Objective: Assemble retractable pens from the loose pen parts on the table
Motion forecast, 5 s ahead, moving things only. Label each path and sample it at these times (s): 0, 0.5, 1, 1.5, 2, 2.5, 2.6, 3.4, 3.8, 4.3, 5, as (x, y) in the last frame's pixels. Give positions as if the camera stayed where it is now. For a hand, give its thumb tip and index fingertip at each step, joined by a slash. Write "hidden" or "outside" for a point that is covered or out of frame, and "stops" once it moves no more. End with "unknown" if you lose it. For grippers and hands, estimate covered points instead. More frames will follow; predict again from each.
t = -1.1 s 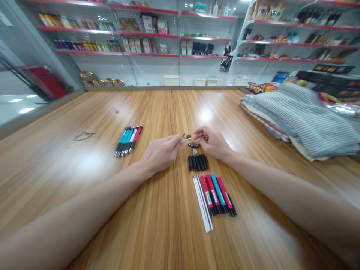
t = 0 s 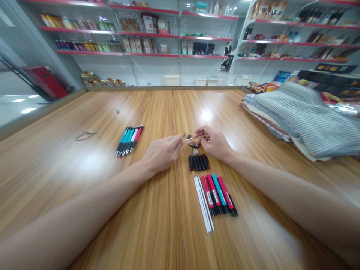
right hand: (201, 140)/(196, 134) (201, 141)/(196, 134) (199, 141)/(195, 134) (194, 145)/(195, 147) (195, 143)/(195, 146) (200, 150)/(208, 151) (199, 146)/(205, 148) (200, 137)/(191, 136) (200, 140)/(194, 139) (201, 138)/(200, 139) (198, 141)/(196, 143)

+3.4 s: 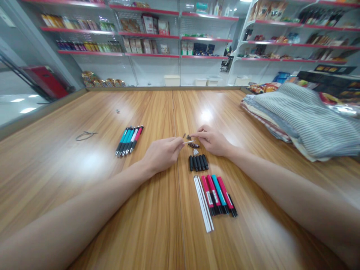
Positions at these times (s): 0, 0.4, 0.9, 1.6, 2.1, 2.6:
right hand: (200, 138)/(191, 136) (200, 140)/(194, 139) (201, 138)/(200, 139) (198, 141)/(196, 143) (193, 148)/(189, 144) (203, 158)/(214, 153)

